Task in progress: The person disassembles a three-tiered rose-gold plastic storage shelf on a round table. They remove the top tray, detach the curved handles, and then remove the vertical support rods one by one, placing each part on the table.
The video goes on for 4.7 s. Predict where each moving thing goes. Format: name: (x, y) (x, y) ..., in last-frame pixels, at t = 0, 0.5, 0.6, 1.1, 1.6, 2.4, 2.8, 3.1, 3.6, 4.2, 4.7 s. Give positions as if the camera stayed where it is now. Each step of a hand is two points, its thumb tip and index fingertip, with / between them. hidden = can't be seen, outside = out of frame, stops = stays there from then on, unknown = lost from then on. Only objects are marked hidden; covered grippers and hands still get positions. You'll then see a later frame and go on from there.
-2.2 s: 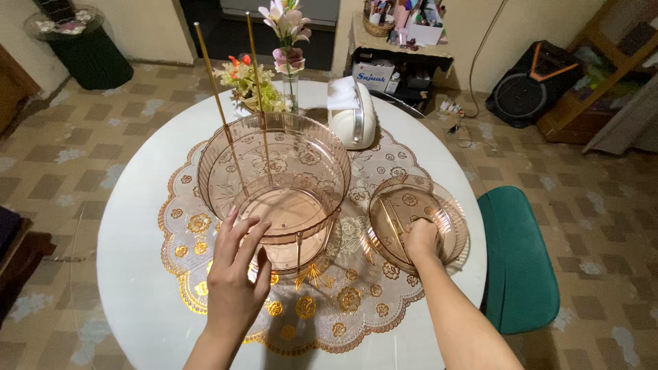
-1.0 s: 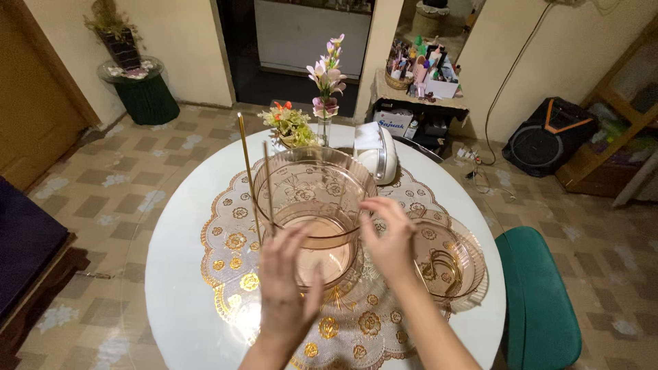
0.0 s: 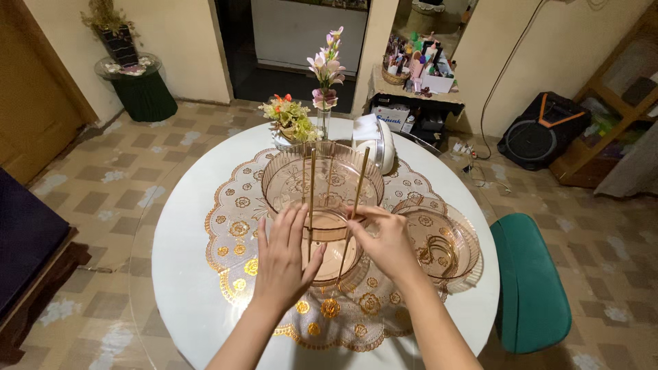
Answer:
right hand: (351, 221)/(348, 212) (354, 212)/(348, 208) (352, 209)/(351, 208) (353, 215)/(349, 203) (351, 215)/(351, 195) (353, 215)/(348, 204) (349, 212)/(356, 206) (353, 214)/(349, 209) (349, 213)/(354, 201) (345, 210)/(356, 215) (349, 220)/(346, 211)

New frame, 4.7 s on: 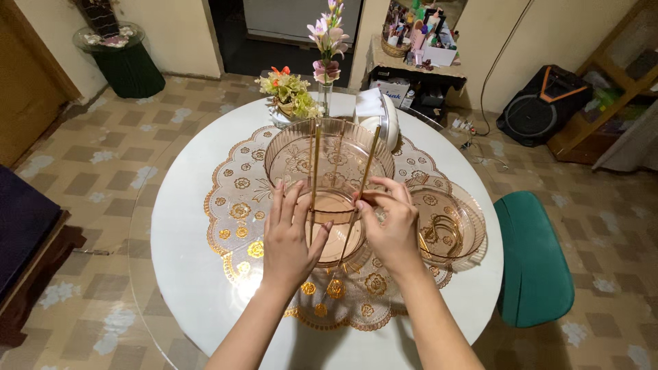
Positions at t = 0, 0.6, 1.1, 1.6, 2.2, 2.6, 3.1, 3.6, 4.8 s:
right hand: (361, 204)/(358, 195) (353, 200)/(364, 204) (361, 200)/(362, 200) (358, 203)/(354, 200) (357, 205)/(355, 196) (356, 198)/(369, 197) (357, 196)/(367, 200) (356, 197)/(369, 202) (358, 195)/(368, 194)

